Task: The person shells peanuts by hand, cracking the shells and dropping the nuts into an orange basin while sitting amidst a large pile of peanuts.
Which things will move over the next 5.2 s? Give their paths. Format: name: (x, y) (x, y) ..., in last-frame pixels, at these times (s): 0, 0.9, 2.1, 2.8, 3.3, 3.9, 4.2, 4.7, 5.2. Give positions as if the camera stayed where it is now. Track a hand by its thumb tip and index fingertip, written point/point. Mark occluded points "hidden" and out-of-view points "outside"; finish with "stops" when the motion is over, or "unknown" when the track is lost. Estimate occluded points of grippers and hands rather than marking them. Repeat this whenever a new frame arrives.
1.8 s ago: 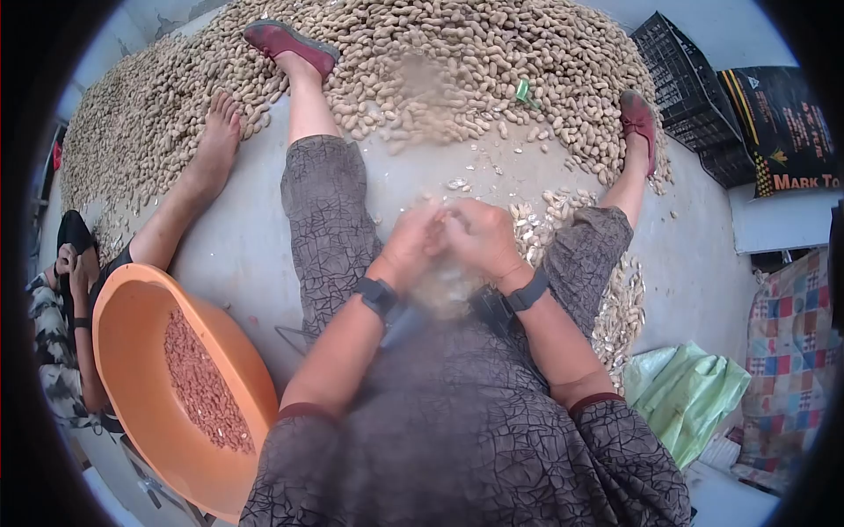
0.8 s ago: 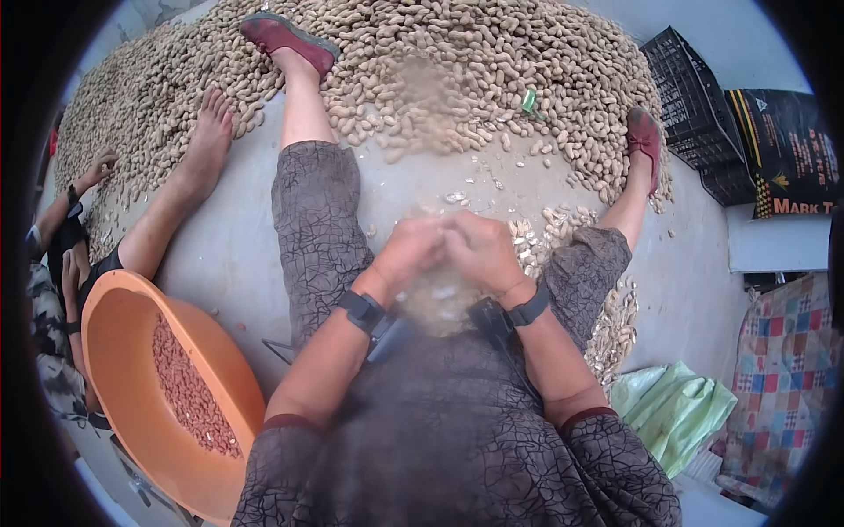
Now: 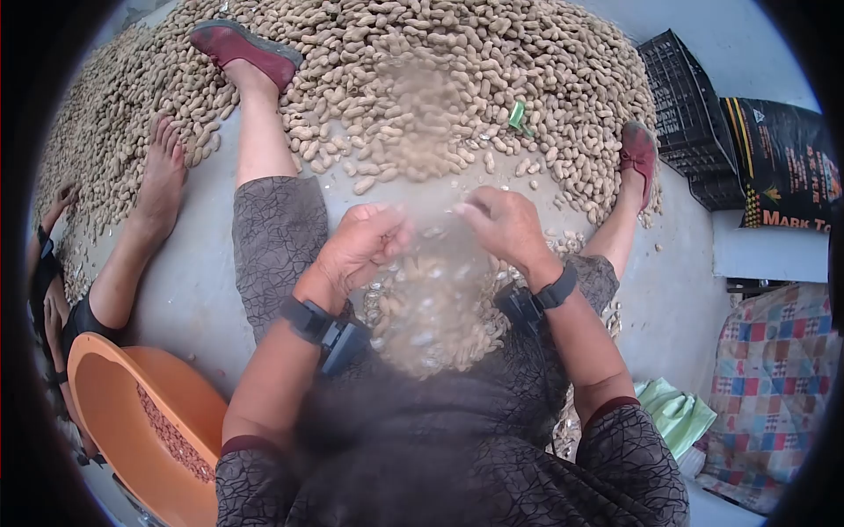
peanut pod: hidden (426, 193) (437, 230) (448, 279) (449, 274) (446, 273) (444, 272) (442, 271) hidden
left hand: (401, 206)/(412, 227) (344, 186)/(361, 183) (108, 389)/(120, 369) (436, 276)/(450, 272) (457, 293)/(455, 263) (461, 300)/(465, 266) (461, 297)/(465, 261) (450, 293)/(451, 265) (449, 262)/(455, 244)
right hand: (462, 211)/(473, 204) (440, 197)/(434, 196) (452, 232)/(445, 227) (460, 277)/(457, 271) (455, 284)/(437, 257) (451, 280)/(437, 277) (457, 287)/(440, 278) (439, 282)/(428, 278) (458, 257)/(447, 261)

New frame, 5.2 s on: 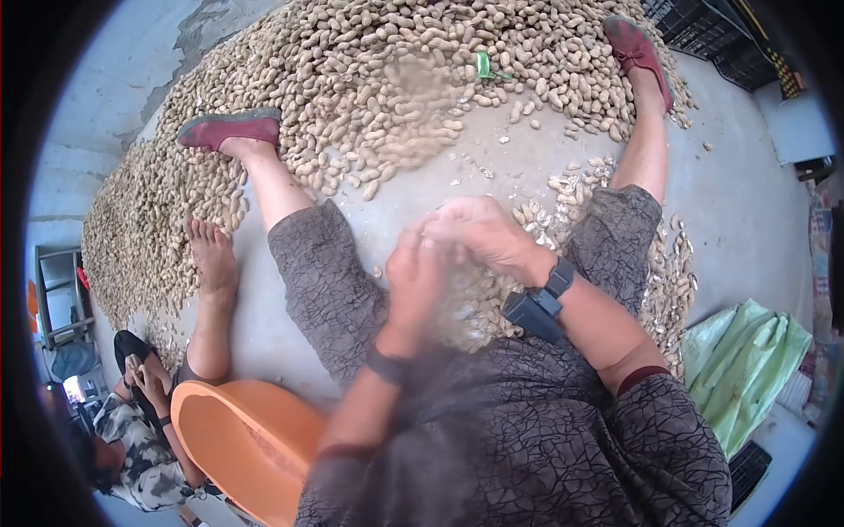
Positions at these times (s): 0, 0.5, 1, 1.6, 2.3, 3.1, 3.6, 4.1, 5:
left hand: (433, 236)/(437, 216) (408, 242)/(422, 228) (414, 234)/(424, 240) (406, 231)/(423, 242) (413, 237)/(427, 232) (428, 245)/(441, 237) (432, 248)/(444, 247) (438, 257)/(453, 245) (379, 220)/(394, 219)
right hand: (433, 229)/(432, 236) (415, 240)/(418, 249) (415, 260)/(421, 250) (421, 257)/(421, 250) (430, 244)/(423, 235) (443, 247)/(438, 240) (438, 255)/(426, 249) (442, 255)/(432, 252) (452, 206)/(455, 198)

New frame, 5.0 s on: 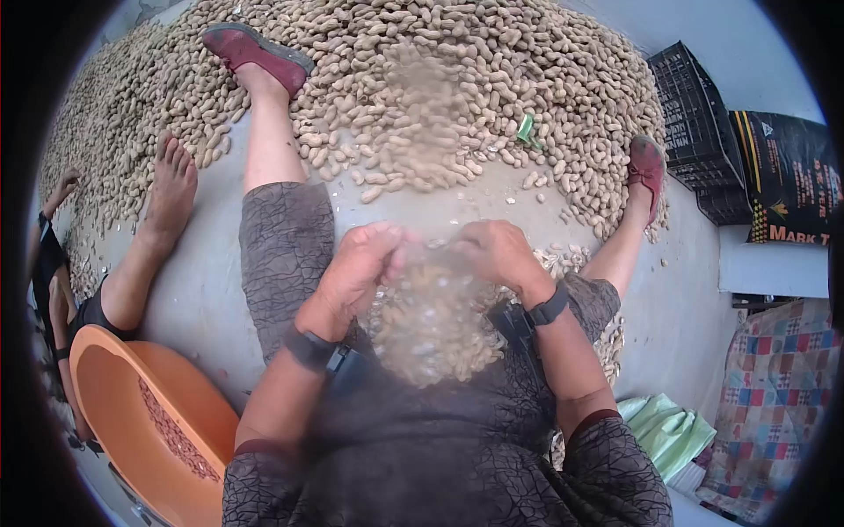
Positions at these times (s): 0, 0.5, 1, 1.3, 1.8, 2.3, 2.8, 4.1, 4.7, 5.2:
peanut pod: hidden hidden (431, 260) (439, 278) hidden hidden hidden hidden hidden hidden
left hand: (399, 237)/(415, 242) (398, 233)/(411, 230) (425, 259)/(433, 263) (430, 277)/(438, 275) (433, 320)/(450, 301) (432, 351)/(446, 328) (433, 344)/(446, 327) (433, 354)/(445, 343) (432, 347)/(446, 318) (434, 352)/(448, 327)
right hand: (462, 248)/(463, 240) (444, 190)/(453, 186) (434, 272)/(439, 268) (444, 279)/(441, 267) (430, 323)/(414, 297) (431, 336)/(417, 331) (428, 341)/(412, 334) (428, 348)/(413, 336) (431, 361)/(407, 347) (426, 353)/(413, 346)

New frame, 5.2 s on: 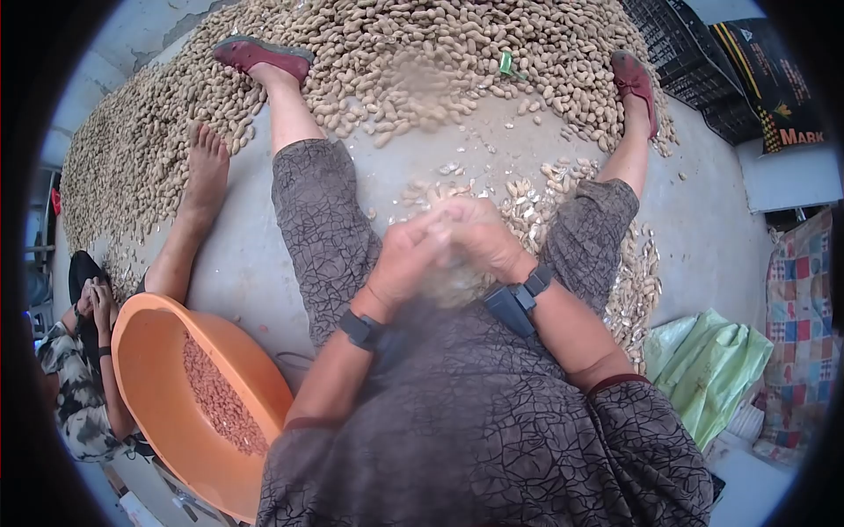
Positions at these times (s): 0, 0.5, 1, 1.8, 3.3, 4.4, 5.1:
peanut pod: hidden hidden hidden (426, 206) (435, 220) hidden hidden
left hand: (446, 232)/(458, 213) (425, 204)/(439, 199) (431, 197)/(444, 193) (414, 204)/(428, 200) (427, 220)/(438, 224) (411, 175)/(426, 181) (412, 158)/(424, 156)
right hand: (435, 226)/(425, 228) (441, 211)/(435, 214) (439, 189)/(439, 201) (426, 205)/(423, 210) (440, 224)/(441, 218) (450, 205)/(459, 201) (455, 117)/(462, 112)

